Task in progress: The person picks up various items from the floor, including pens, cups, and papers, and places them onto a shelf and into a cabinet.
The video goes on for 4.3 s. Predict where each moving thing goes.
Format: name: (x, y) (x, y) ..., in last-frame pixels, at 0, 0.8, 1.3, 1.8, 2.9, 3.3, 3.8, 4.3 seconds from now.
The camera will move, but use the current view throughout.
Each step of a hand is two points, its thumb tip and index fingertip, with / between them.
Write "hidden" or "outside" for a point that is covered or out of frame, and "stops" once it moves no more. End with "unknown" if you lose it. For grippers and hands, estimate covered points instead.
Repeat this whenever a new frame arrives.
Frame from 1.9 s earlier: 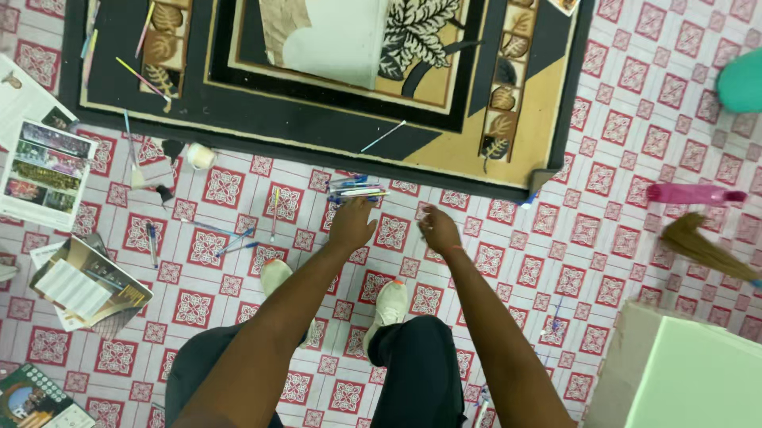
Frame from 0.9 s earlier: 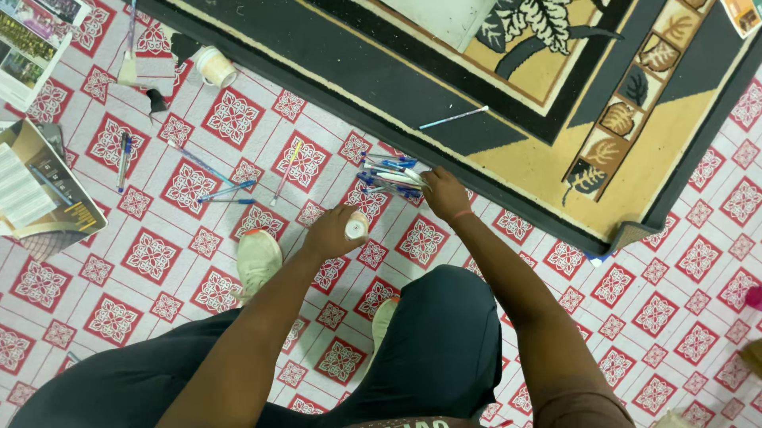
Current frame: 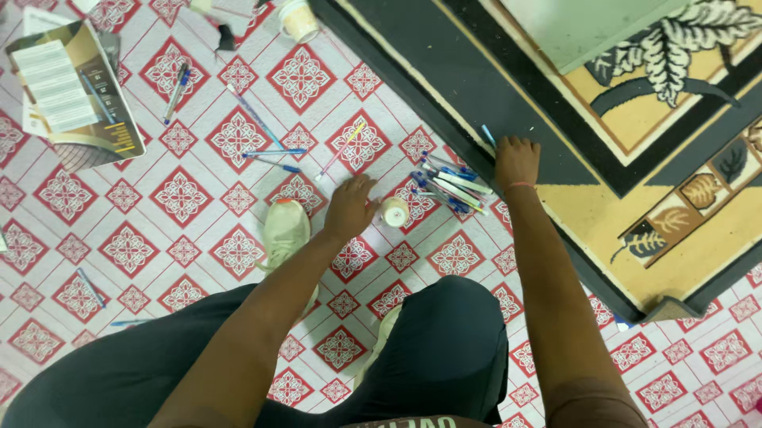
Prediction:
yellow and pink pen: (342, 147) (337, 157) (344, 149) (358, 139) (408, 131) (433, 138) hidden hidden
pair of blue pens: (274, 158) (299, 158) (289, 138) (252, 115) (389, 132) (420, 135) hidden hidden
blue and lilac pen: (255, 117) (255, 117) (255, 117) (244, 104) (401, 131) (427, 135) hidden hidden
left hand: (379, 203)/(375, 180) (285, 163)/(286, 152) (287, 153)/(281, 147) (266, 130)/(251, 123) (395, 142)/(396, 141) (422, 151)/(430, 157) (448, 213)/(441, 212) (443, 211)/(442, 201)
right hand: (500, 152)/(501, 151) (350, 157)/(336, 144) (356, 154)/(361, 152) (363, 150)/(367, 151) (396, 149)/(399, 157) (423, 162)/(420, 164) (469, 169)/(471, 165) (457, 188)/(458, 182)

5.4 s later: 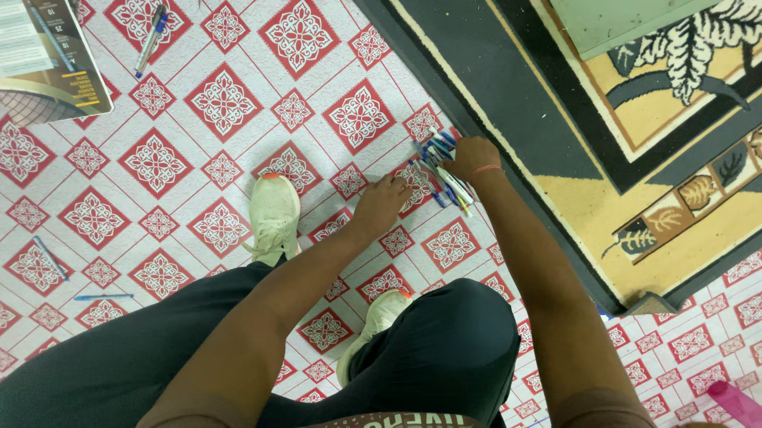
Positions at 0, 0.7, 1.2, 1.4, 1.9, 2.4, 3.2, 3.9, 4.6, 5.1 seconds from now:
white and peach mug: (392, 195) (392, 195) (356, 141) (358, 123) (391, 65) (406, 66) hidden hidden hidden hidden
white and peach mug: hidden hidden hidden outside (334, 32) (345, 41) hidden hidden hidden hidden
bundle of assorted pens: (444, 169) (429, 134) (429, 134) (429, 134) (429, 134) (429, 134) (429, 134) hidden hidden hidden
left hand: (396, 205)/(410, 189) (320, 21)/outside unknown
right hand: (440, 166)/(462, 159) (416, 125)/(418, 122) (364, 168)/(337, 136) (360, 140)/(359, 105) (379, 81)/(399, 42) (390, 88)/(420, 37) unknown

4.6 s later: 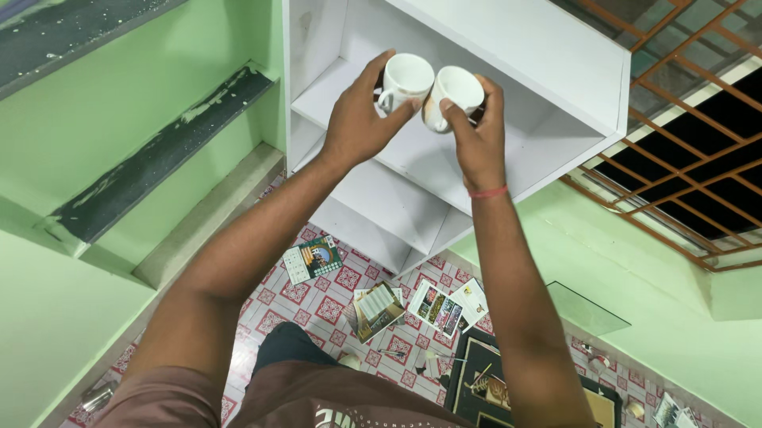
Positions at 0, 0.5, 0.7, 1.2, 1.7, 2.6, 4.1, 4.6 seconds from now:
white and peach mug: (454, 97) outside outside outside outside outside stops
white and peach mug: (406, 83) outside outside outside outside outside stops
left hand: (416, 105)/(392, 52) outside outside outside outside outside outside (425, 80)/(449, 36)
right hand: (446, 106)/(469, 78) outside outside outside outside outside outside (432, 68)/(476, 37)

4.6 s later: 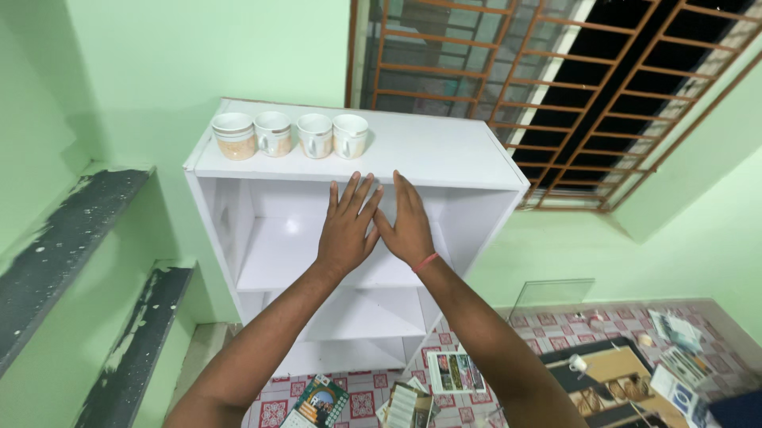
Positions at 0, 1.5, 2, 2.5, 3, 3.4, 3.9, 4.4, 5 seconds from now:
left hand: (379, 224)/(381, 187) outside outside outside outside outside outside outside outside
right hand: (377, 211)/(398, 174) outside outside outside outside outside outside outside outside

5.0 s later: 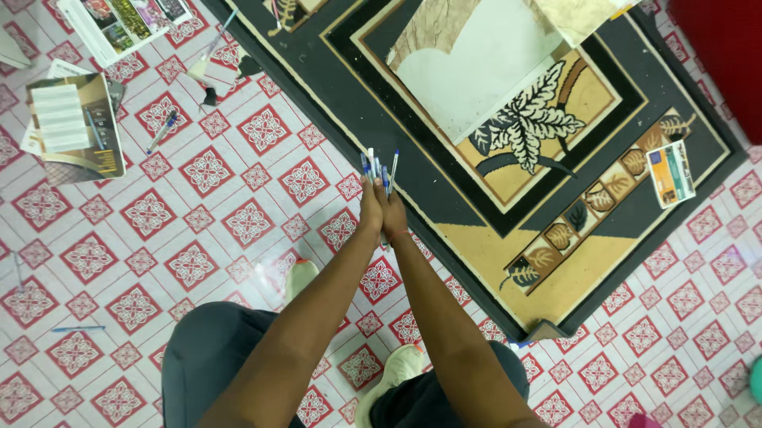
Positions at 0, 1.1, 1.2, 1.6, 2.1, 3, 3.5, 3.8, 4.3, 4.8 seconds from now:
bundle of assorted pens: (380, 178) hidden hidden hidden hidden hidden hidden outside outside outside

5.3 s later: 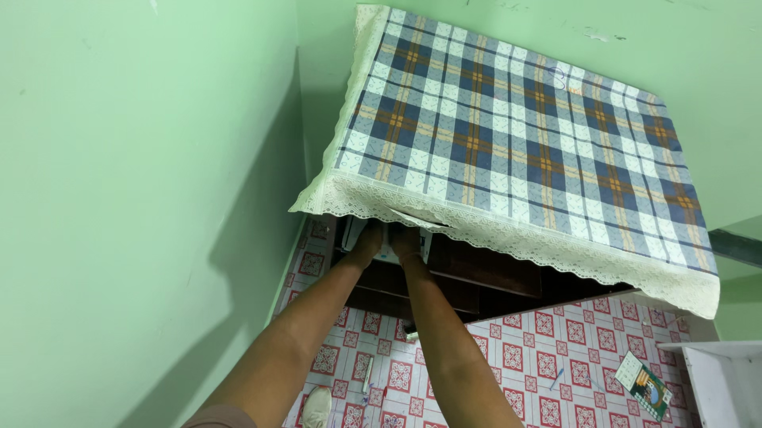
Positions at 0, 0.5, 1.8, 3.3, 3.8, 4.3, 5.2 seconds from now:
red-capped pen: hidden (381, 403) (381, 403) (379, 405) (379, 399) (377, 403) outside
white marker: (368, 373) (368, 373) (368, 373) (368, 373) (368, 373) (370, 384) outside
left hand: (379, 213)/(388, 221) (376, 235)/(374, 230) outside (342, 403)/(341, 398) (363, 386)/(360, 380) (362, 395)/(360, 388) outside
right hand: (389, 216)/(396, 206) (411, 239)/(417, 228) outside/(386, 427) (374, 419)/(375, 418) (378, 405)/(385, 408) (372, 410)/(378, 412) outside

